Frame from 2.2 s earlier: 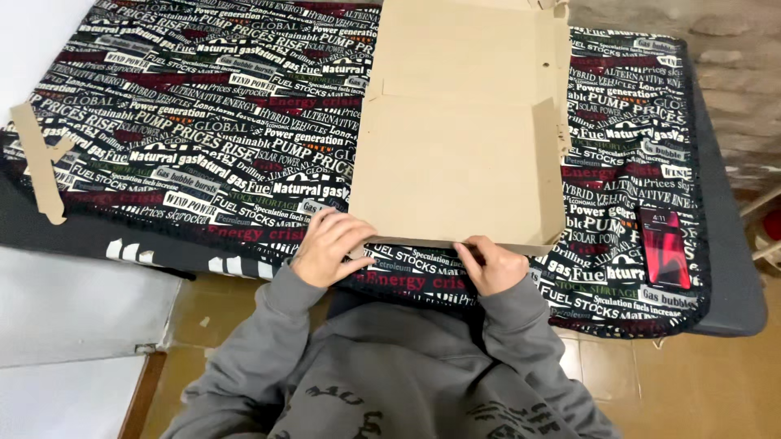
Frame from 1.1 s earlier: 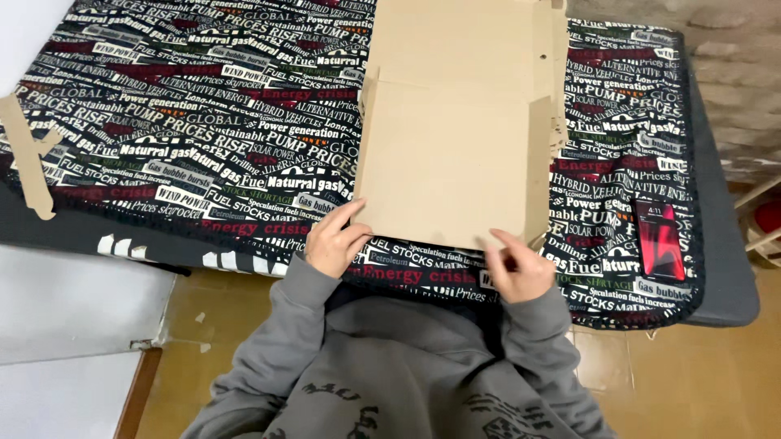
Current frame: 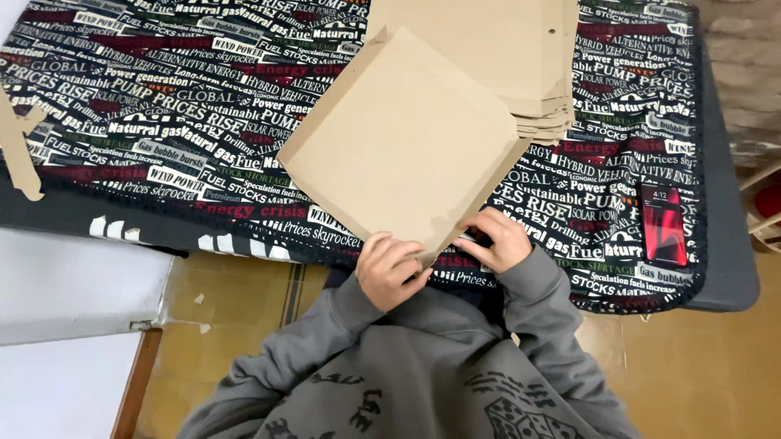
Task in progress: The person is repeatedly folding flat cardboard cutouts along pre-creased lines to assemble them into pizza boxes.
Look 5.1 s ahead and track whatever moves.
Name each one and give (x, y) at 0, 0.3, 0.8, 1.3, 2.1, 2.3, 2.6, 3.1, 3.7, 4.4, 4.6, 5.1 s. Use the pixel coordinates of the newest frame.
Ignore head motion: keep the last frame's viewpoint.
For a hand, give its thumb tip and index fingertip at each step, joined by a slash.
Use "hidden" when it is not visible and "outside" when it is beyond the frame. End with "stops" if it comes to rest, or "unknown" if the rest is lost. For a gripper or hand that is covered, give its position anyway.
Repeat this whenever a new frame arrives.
brown cardboard pizza box lid: (403, 144) (403, 143) (403, 145) (418, 153) (422, 161) (380, 147) (251, 83) (159, 58) (121, 71) stops
cardboard pizza box base with hole: (488, 37) (488, 37) (488, 37) (488, 37) (488, 37) (488, 37) (488, 37) (488, 37) (488, 37) (461, 49) (454, 112) (444, 136)
left hand: (435, 269)/(416, 270) (432, 266)/(415, 270) (438, 261)/(420, 266) (397, 230)/(371, 203) (301, 201)/(292, 167) (267, 200)/(260, 171) (175, 176)/(160, 158) (92, 114)/(66, 125) (329, 79)/(345, 61) (370, 112)/(376, 110) (363, 179)/(370, 182) (374, 219)/(375, 217)
right hand: (453, 240)/(461, 226) (453, 238)/(461, 225) (455, 240)/(463, 226) (474, 232)/(481, 225) (510, 231)/(526, 203) (504, 231)/(516, 199) (491, 228)/(498, 201) (488, 228)/(491, 207) (486, 226)/(485, 208) (497, 219)/(526, 183) (503, 209)/(538, 177) (482, 222)/(493, 217)

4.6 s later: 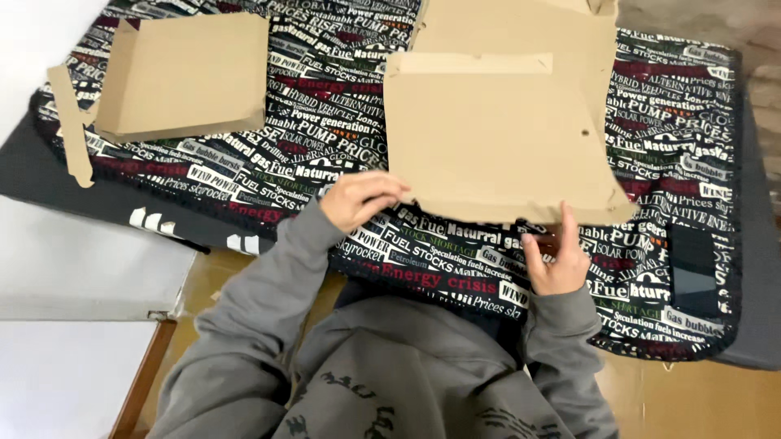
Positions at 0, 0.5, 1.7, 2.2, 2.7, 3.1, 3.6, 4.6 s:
cardboard pizza box base with hole: (498, 137) (485, 157) (430, 154) (431, 158) (438, 161) (443, 164) (445, 159) (444, 255)
left hand: (395, 193)/(401, 196) (401, 233)/(403, 231) (490, 286)/(483, 266) (472, 287)/(467, 285) (465, 271)/(451, 282) (466, 278)/(449, 285) (466, 281)/(446, 281) (356, 343)/(359, 339)
right hand: (530, 235)/(569, 206) (507, 246)/(519, 242) (505, 255)/(499, 237) (481, 258)/(488, 246) (474, 262)/(481, 258) (467, 267)/(474, 266) (459, 271)/(467, 272) (535, 167)/(535, 157)

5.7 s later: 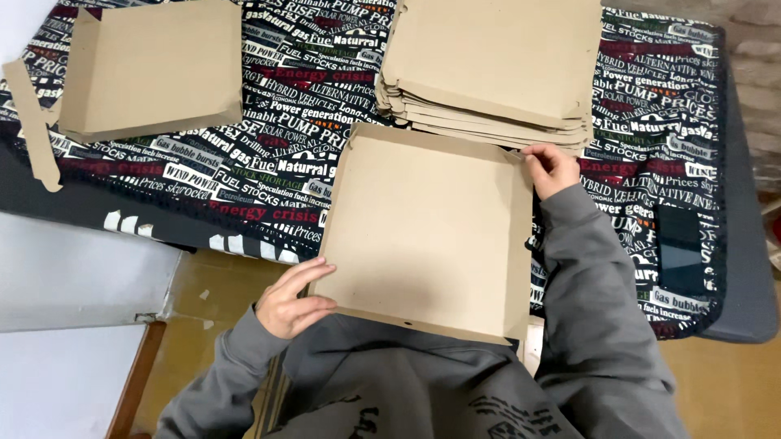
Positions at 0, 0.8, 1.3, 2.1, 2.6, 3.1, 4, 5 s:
brown cardboard pizza box lid: (155, 68) (155, 68) (151, 61) (490, 164) (452, 246) (433, 229) (429, 245) (400, 269)
cardboard pizza box base with hole: (427, 234) (422, 230) (425, 228) (417, 326) hidden hidden hidden hidden
left hand: (335, 308)/(338, 304) (315, 252)/(310, 212) (246, 95)/(232, 96) (280, 258)/(307, 208) (341, 321)/(323, 285) (326, 294)/(311, 277) (332, 301)/(330, 270) (279, 171)/(298, 141)
right hand: (532, 154)/(528, 146) (520, 150)/(521, 137) (528, 149)/(527, 144) (594, 303)/(591, 237) (534, 331)/(547, 309) (512, 307)/(527, 283) (521, 310)/(533, 282) (509, 316)/(522, 276)

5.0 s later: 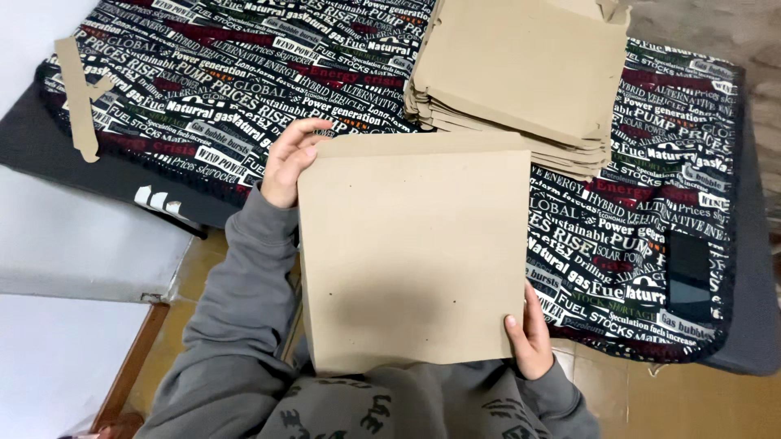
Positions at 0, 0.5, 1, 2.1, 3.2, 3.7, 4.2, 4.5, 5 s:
brown cardboard pizza box lid: (415, 254) (431, 221) (399, 151) outside outside stops
cardboard pizza box base with hole: (522, 66) (522, 66) (522, 66) (522, 66) (528, 39) (519, 80) (512, 86) stops
left hand: (309, 150)/(328, 126) (329, 239)/(315, 183) (302, 212)/(295, 164) (217, 19)/(173, 37) (449, 71)/(437, 74) (437, 104)/(436, 103) (392, 133)/(405, 117) (416, 136)/(416, 133) (418, 122)/(417, 119)
right hand: (512, 318)/(528, 281) (523, 288)/(530, 260) (514, 213)/(508, 183) (510, 213)/(510, 202) (501, 220)/(500, 209) (520, 195)/(551, 160) (514, 151)/(527, 153) (513, 155)/(525, 156) (507, 158)/(519, 157)

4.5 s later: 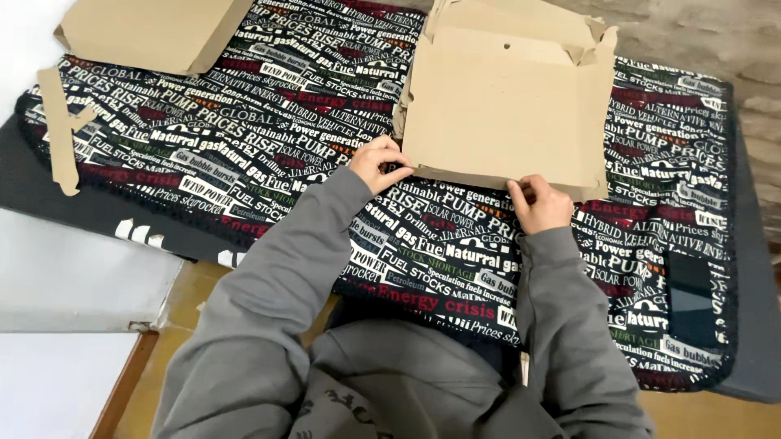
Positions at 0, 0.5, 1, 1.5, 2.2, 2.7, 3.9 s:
cardboard pizza box base with hole: (504, 112) (505, 111) (514, 108) (513, 114) (497, 121) (502, 162) (484, 147)
left hand: (410, 169)/(410, 166) (413, 155)/(411, 152) (424, 168)/(426, 166) (424, 167)/(427, 165) (385, 148)/(387, 141) (369, 164)/(366, 154) (362, 141)/(358, 132)
right hand: (509, 184)/(522, 184) (504, 187)/(515, 186) (509, 185)/(523, 184) (506, 187)/(517, 186) (645, 170)/(631, 175) (642, 165)/(647, 152) (664, 176)/(639, 160)

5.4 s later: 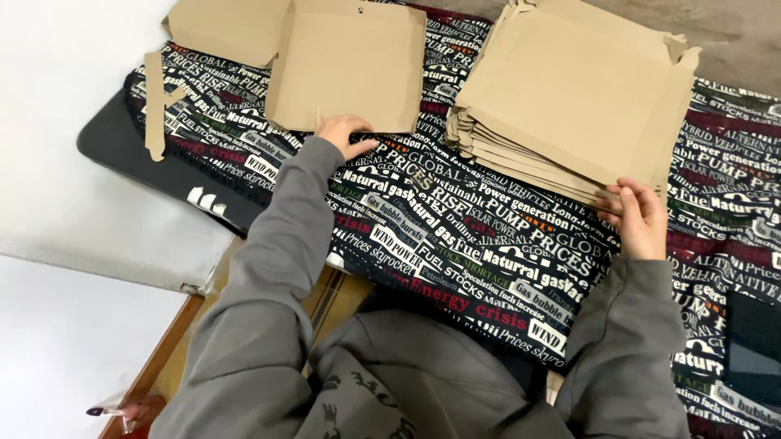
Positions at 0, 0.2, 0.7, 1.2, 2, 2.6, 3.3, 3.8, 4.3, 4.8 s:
cardboard pizza box base with hole: (349, 68) (346, 79) (339, 81) stops
brown cardboard pizza box lid: (576, 93) (576, 93) (576, 93) (589, 110) (576, 120) (570, 113) (583, 184) (573, 187) (573, 187) (582, 113)
left hand: (372, 136)/(367, 135) (353, 139)/(357, 138) (434, 106)/(440, 89) (479, 115)/(481, 117) (493, 174)/(493, 173) (483, 165)/(482, 158) (443, 167)/(445, 157) (444, 173)/(448, 166) (450, 176)/(452, 165) (469, 156)/(466, 146)
right hand: (627, 189)/(622, 182) (624, 191)/(621, 183) (609, 197)/(613, 185) (591, 193)/(609, 174) (576, 194)/(592, 196) (620, 189)/(616, 186) (770, 207)/(745, 173) (748, 202)/(733, 190) (733, 203)/(723, 192) (699, 194)/(674, 183)

